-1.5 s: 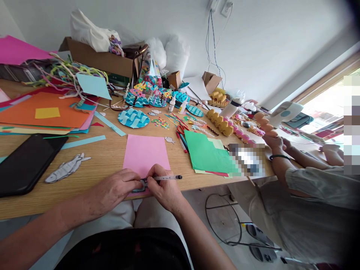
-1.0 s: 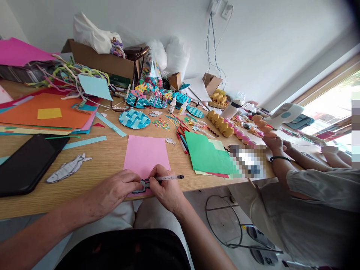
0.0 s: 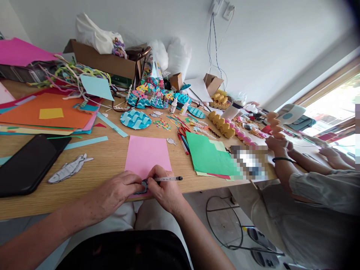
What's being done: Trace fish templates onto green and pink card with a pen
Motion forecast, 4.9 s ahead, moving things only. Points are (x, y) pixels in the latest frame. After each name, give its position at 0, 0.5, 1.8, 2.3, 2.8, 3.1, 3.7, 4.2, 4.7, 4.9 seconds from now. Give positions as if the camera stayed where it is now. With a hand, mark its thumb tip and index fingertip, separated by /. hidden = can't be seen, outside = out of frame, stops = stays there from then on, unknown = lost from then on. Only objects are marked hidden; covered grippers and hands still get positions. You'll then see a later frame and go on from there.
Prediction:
clear pen with black tip: (164, 179) (162, 179) (155, 175) (153, 175) (150, 174) (152, 174) (149, 175) (146, 176) (158, 189) (157, 192)
left hand: (136, 187)/(148, 192) (136, 191)/(147, 192) (126, 198)/(145, 192) (123, 200)/(143, 192) (123, 201)/(143, 193) (124, 200)/(143, 193) (125, 201)/(143, 195) (127, 201)/(141, 196) (128, 198)/(142, 193) (133, 192)/(143, 196)
right hand: (150, 180)/(149, 183) (150, 180)/(148, 183) (147, 179)/(145, 181) (143, 179)/(140, 181) (141, 180)/(138, 182) (143, 178)/(140, 180) (138, 180)/(136, 183) (133, 182)/(132, 185) (147, 178)/(143, 179) (146, 179)/(143, 180)

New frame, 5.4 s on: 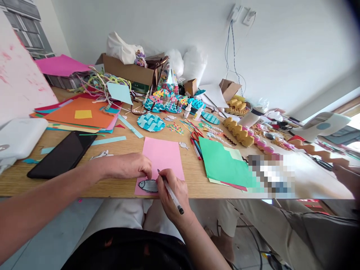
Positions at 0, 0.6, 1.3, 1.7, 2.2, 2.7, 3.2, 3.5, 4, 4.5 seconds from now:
clear pen with black tip: (170, 191) (189, 195) (163, 184) (163, 183) (165, 178) (161, 172) (158, 172) (158, 173) stops
left hand: (148, 173)/(149, 187) (149, 178)/(152, 184) (147, 174)/(142, 181) (148, 174)/(142, 182) (149, 174)/(143, 181) (149, 177)/(144, 179) (148, 176)/(142, 176) (147, 176)/(142, 177) (145, 176)/(139, 178) (141, 174)/(139, 178)
right hand: (161, 176)/(157, 177) (167, 179)/(164, 181) (148, 181)/(146, 184) (148, 181)/(147, 184) (147, 179)/(147, 179) (147, 176)/(145, 180) (146, 176)/(144, 179) (145, 177)/(143, 180) (143, 178)/(141, 182) (143, 179)/(140, 183)

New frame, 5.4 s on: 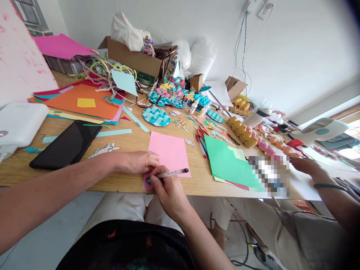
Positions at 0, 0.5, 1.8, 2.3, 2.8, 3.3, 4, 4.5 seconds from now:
clear pen with black tip: (169, 174) (167, 175) (167, 176) (168, 177) (174, 180) (173, 182) (177, 187) (180, 185)
left hand: (148, 170)/(146, 176) (149, 171)/(147, 175) (151, 174)/(147, 175) (153, 175)/(148, 176) (155, 177)/(153, 179) (157, 181)/(154, 179) (156, 183)/(156, 179) (157, 182)/(160, 181)
right hand: (153, 176)/(150, 180) (152, 176)/(150, 180) (152, 177)/(149, 180) (152, 179)/(149, 181) (158, 182)/(154, 185) (158, 183)/(155, 186) (162, 186)/(159, 190) (164, 185)/(162, 189)

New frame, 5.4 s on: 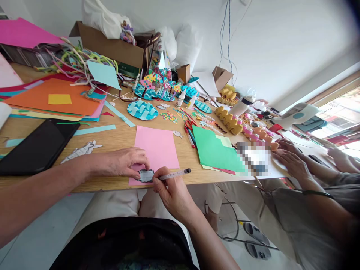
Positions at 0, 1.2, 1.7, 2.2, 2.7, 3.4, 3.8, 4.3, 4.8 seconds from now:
clear pen with black tip: (172, 175) (191, 191) (190, 189) (183, 189) (166, 182) (170, 174) (176, 179) (178, 176) (181, 168)
small pale blue fish template: (146, 176) (146, 176) (146, 176) (146, 176) (145, 176) (146, 166) (122, 132) (121, 135) (121, 135)
left hand: (143, 176)/(146, 174) (138, 164)/(143, 167) (136, 179)/(143, 171) (134, 176)/(143, 169) (133, 179)/(145, 170) (136, 161)/(150, 162) (118, 133)/(123, 133) (124, 153)/(130, 148) (133, 174)/(144, 165)
right hand: (155, 179)/(153, 182) (181, 176)/(174, 172) (180, 176)/(175, 173) (172, 182)/(167, 173) (160, 179)/(152, 171) (163, 172)/(155, 161) (169, 173)/(163, 168) (169, 172)/(165, 168) (173, 166)/(168, 162)

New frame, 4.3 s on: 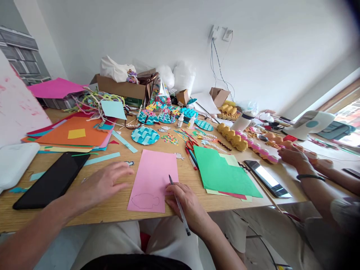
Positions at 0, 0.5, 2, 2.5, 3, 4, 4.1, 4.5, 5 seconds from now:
clear pen with black tip: (179, 204) (182, 195) (169, 206) (165, 209) (166, 208) (163, 208) (163, 207) (162, 208) (166, 210)
left hand: (126, 181)/(132, 175) (134, 202)/(145, 192) (128, 213)/(139, 209) (128, 214)/(142, 207) (127, 214)/(141, 207) (128, 213)/(141, 207) stops
right hand: (170, 200)/(166, 195) (174, 193)/(168, 188) (155, 198)/(151, 202) (152, 200)/(149, 203) (154, 200)/(151, 202) (152, 201)/(148, 202) (151, 201)/(148, 202) (151, 200)/(148, 202) (153, 204)/(150, 209)

